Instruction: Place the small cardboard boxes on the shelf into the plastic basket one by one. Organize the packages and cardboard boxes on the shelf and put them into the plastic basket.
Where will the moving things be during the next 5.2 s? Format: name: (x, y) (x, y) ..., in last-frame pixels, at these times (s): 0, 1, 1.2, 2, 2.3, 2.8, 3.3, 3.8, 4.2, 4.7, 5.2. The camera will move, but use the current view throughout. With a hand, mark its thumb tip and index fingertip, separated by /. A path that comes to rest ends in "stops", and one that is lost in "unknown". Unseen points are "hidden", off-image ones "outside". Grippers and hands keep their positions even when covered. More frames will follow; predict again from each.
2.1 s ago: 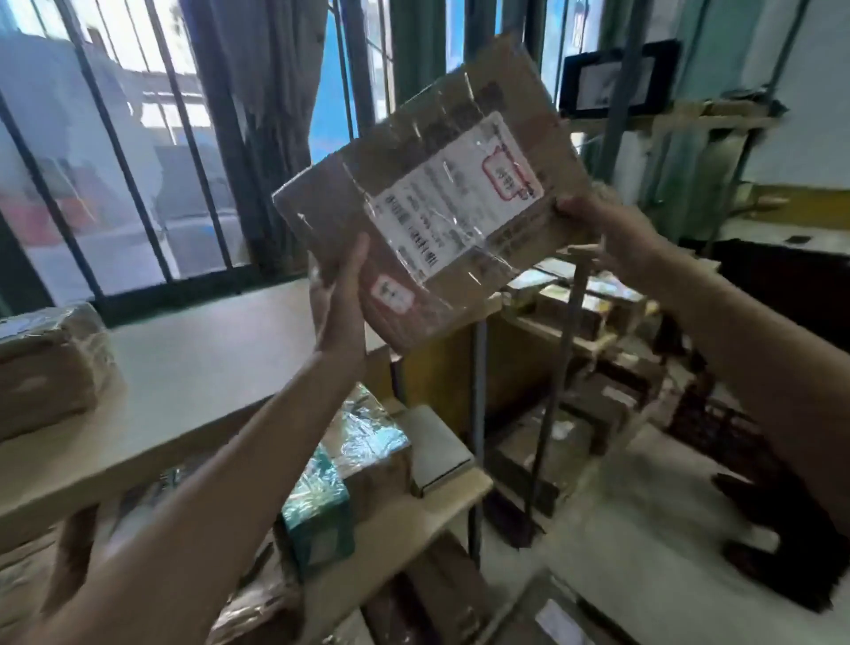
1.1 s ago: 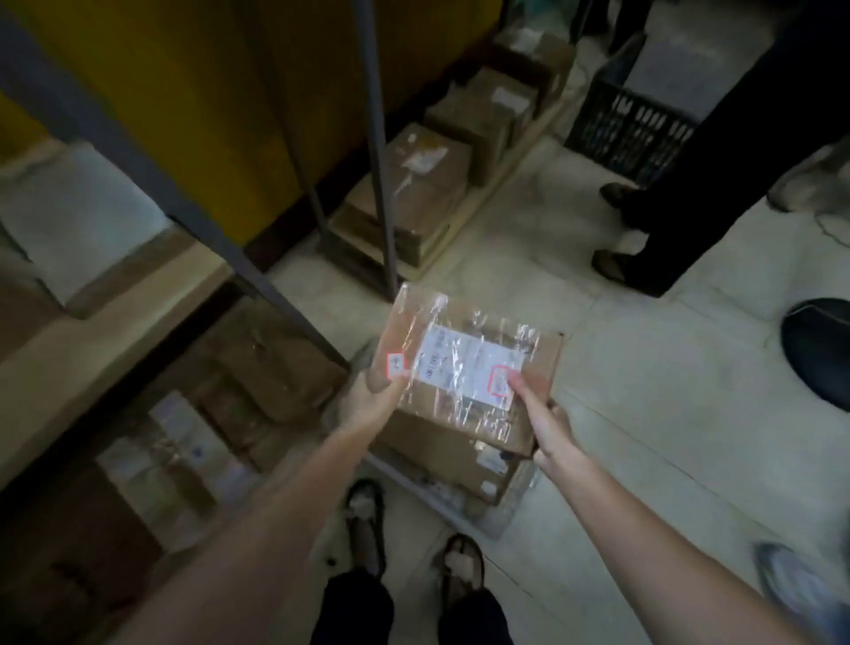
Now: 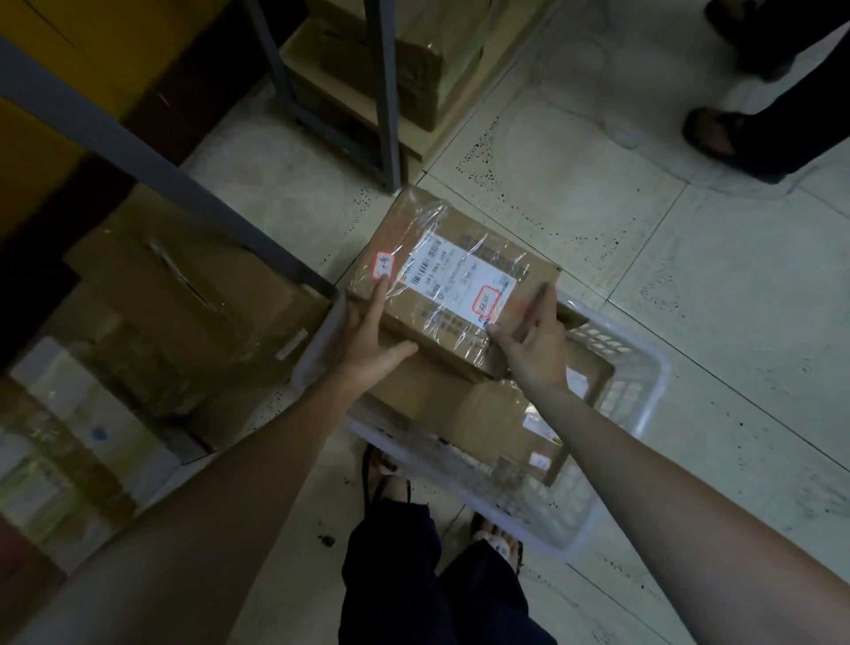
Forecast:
brown box with white label and two red-edged stickers: (452, 283) (449, 304) stops

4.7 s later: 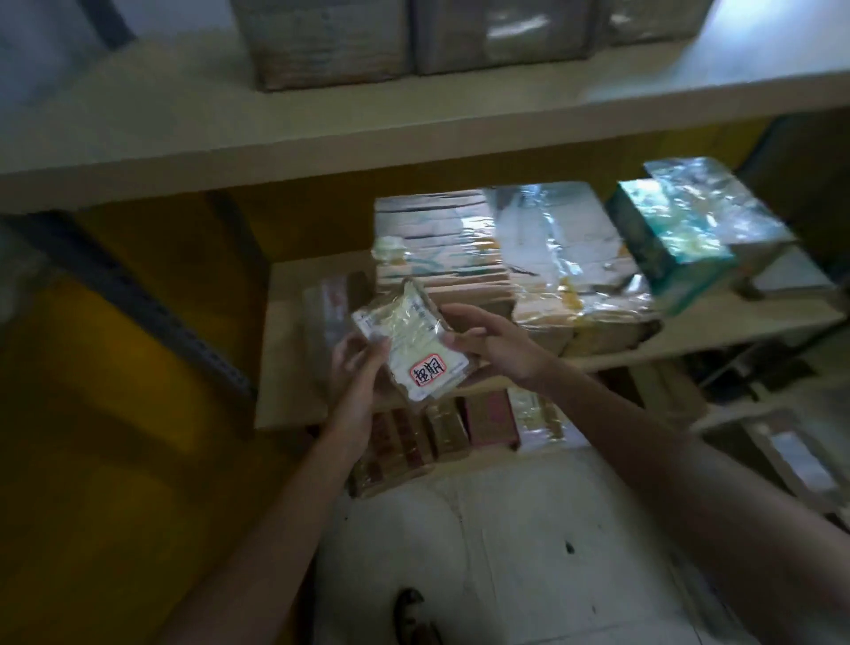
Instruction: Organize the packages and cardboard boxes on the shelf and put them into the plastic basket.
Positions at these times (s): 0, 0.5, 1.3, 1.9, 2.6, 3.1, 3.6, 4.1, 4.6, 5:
small tape-wrapped parcel with red stamp sticker: (413, 343) outside outside (818, 582) outside outside stops
small box with white and red tape: (335, 319) (335, 319) (335, 319) (335, 319) (335, 319) (335, 319) (335, 319) (335, 319) (330, 333) (269, 292)
left hand: (392, 344)/(373, 332) outside/(834, 427) outside (820, 593)/(820, 576) (834, 538)/(833, 529) outside (766, 315)/(733, 268) (377, 355)/(357, 346) (349, 376)/(290, 370) (222, 322)/(221, 309)
right hand: (442, 340)/(436, 315) outside outside (838, 601)/(848, 590) outside outside (823, 247)/(823, 188) (458, 293)/(450, 266) (344, 399)/(348, 356) (294, 339)/(294, 264)

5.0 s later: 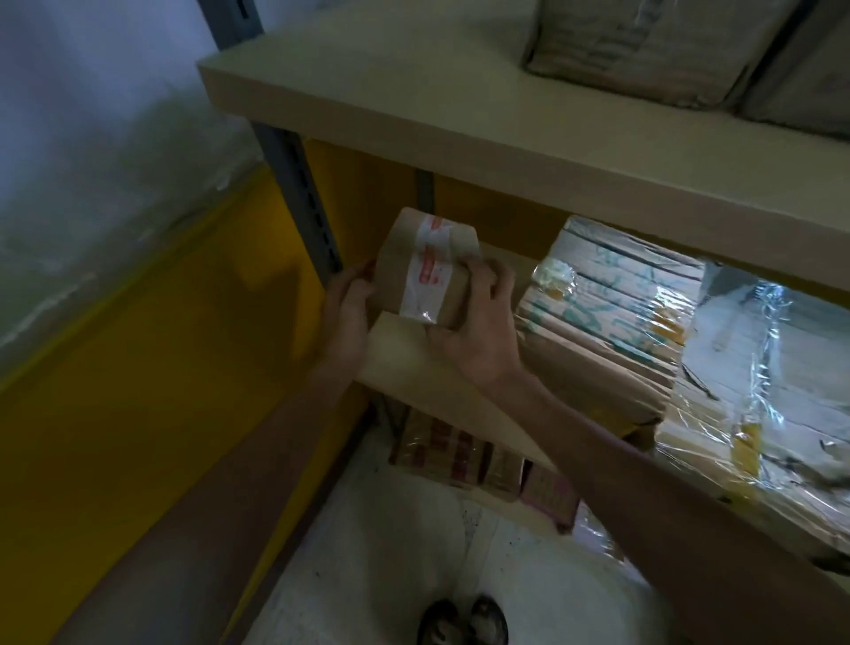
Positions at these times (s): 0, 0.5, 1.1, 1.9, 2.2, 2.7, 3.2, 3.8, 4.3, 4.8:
small box with white and red tape: (425, 270) (433, 334) (685, 398) outside outside outside outside outside outside hidden
left hand: (372, 281)/(377, 264) (407, 327)/(398, 299) (634, 378)/(641, 330) outside outside outside outside outside outside (819, 480)/(819, 440)
right hand: (421, 328)/(462, 258) (476, 252)/(469, 268) (785, 318)/(771, 304) outside outside outside outside outside outside outside

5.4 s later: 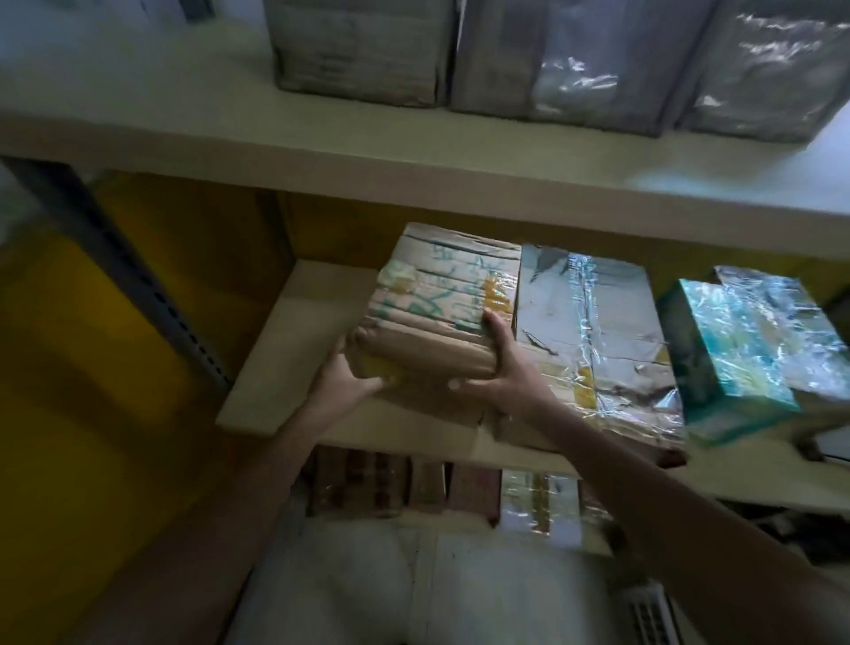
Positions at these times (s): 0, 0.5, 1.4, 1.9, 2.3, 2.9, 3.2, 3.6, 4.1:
creased cardboard box with green print: (438, 309) (418, 322) (412, 367) (404, 333) (347, 318) (334, 318) stops
large box with yellow tape and blue sticker: (594, 348) (594, 348) (594, 348) (594, 348) (594, 348) (594, 348) (572, 352) (565, 361) (609, 404)
left hand: (393, 376)/(352, 333) (291, 281)/(329, 280) (359, 323)/(357, 308) (376, 359)/(357, 320) (346, 397)/(344, 338) (552, 462)/(551, 394) (553, 457)/(540, 394) (532, 396)/(481, 379) (547, 388)/(509, 358)
right hand: (452, 382)/(483, 310) (510, 268)/(497, 293) (460, 326)/(473, 315) (433, 328)/(470, 297) (386, 304)/(403, 278) (634, 396)/(657, 359) (622, 402)/(634, 375) (665, 394)/(669, 346) (840, 438)/outside

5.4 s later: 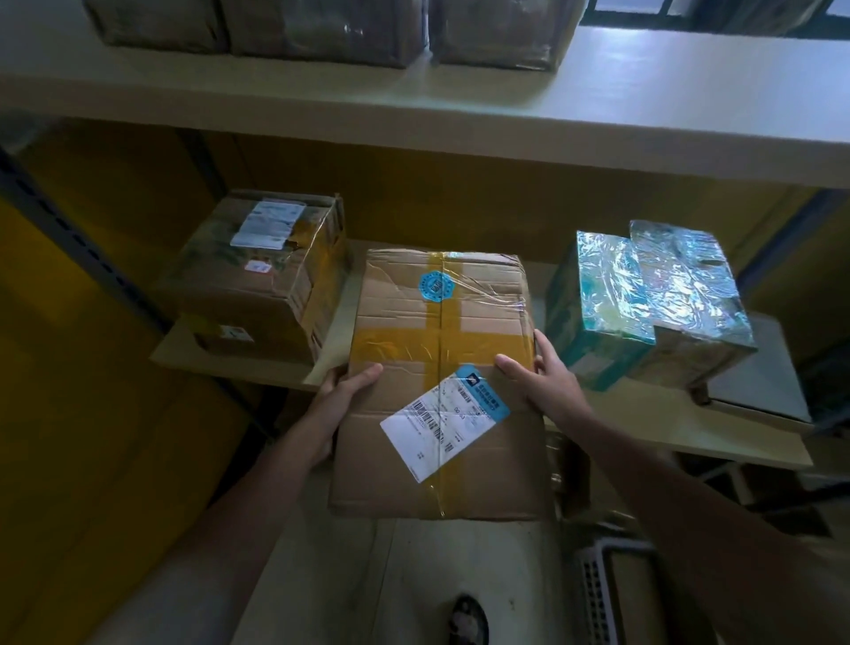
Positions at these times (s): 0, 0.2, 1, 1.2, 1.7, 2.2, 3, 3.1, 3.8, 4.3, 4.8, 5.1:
large box with yellow tape and blue sticker: (441, 382) (440, 383) (435, 336) (412, 313) (406, 301) stops
teal box wrapped in tape: (600, 309) (600, 309) (600, 309) (600, 309) (600, 309) (601, 305) (593, 343) (581, 364) (599, 355) (569, 336) (542, 302) (543, 307)
left hand: (381, 366)/(357, 368) (378, 370)/(342, 374) (397, 420)/(351, 350) (356, 383)/(317, 348) (443, 345)/(427, 297) (603, 375)/(575, 314) (604, 361)/(585, 318) (600, 352)/(586, 338) (627, 396)/(576, 341) (592, 406)/(556, 327) (526, 351)/(532, 302) (656, 361)/(662, 307)
right hand: (497, 356)/(525, 325) (496, 354)/(514, 330) (470, 329)/(501, 303) (461, 325)/(475, 304) (522, 293)/(525, 262) (604, 348)/(614, 295) (690, 251)/(632, 260) (679, 270)/(637, 272) (654, 303)/(610, 316) (578, 327)/(592, 297) (565, 296)/(569, 268) (667, 310)/(697, 259)

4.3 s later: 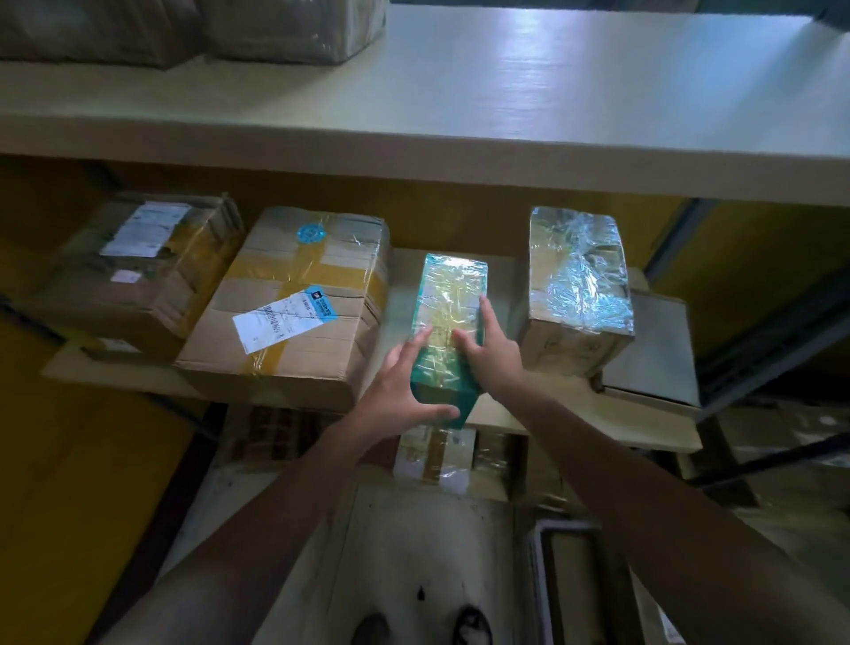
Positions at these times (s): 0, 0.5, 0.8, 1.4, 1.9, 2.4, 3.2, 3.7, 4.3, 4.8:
teal box wrapped in tape: (449, 335) (426, 301) stops
brown box wrapped in shiny clear tape: (576, 286) (576, 286) (576, 286) (577, 298) (572, 321) (582, 357) (551, 335) (542, 308) stops
flat plain cardboard box: (651, 352) (651, 352) (651, 352) (651, 352) (651, 352) (651, 352) (651, 352) (651, 352) (617, 392) (672, 370)
left hand: (458, 408)/(431, 327) (406, 352)/(411, 301) (522, 359)/(528, 303) (531, 378)/(525, 296) (567, 313)/(510, 272) (572, 372)/(527, 298) (552, 401)/(511, 323) (516, 375)/(524, 327) (554, 448)/(539, 403) (585, 422)/(570, 377)
right hand: (457, 326)/(477, 293) (446, 293)/(456, 264) (551, 303)/(582, 249) (621, 283)/(636, 256) (697, 234)/(659, 243) (641, 272)/(643, 261) (572, 341)/(581, 340) (613, 386)/(627, 356) (629, 475)/(640, 409) (723, 367)/(722, 364)

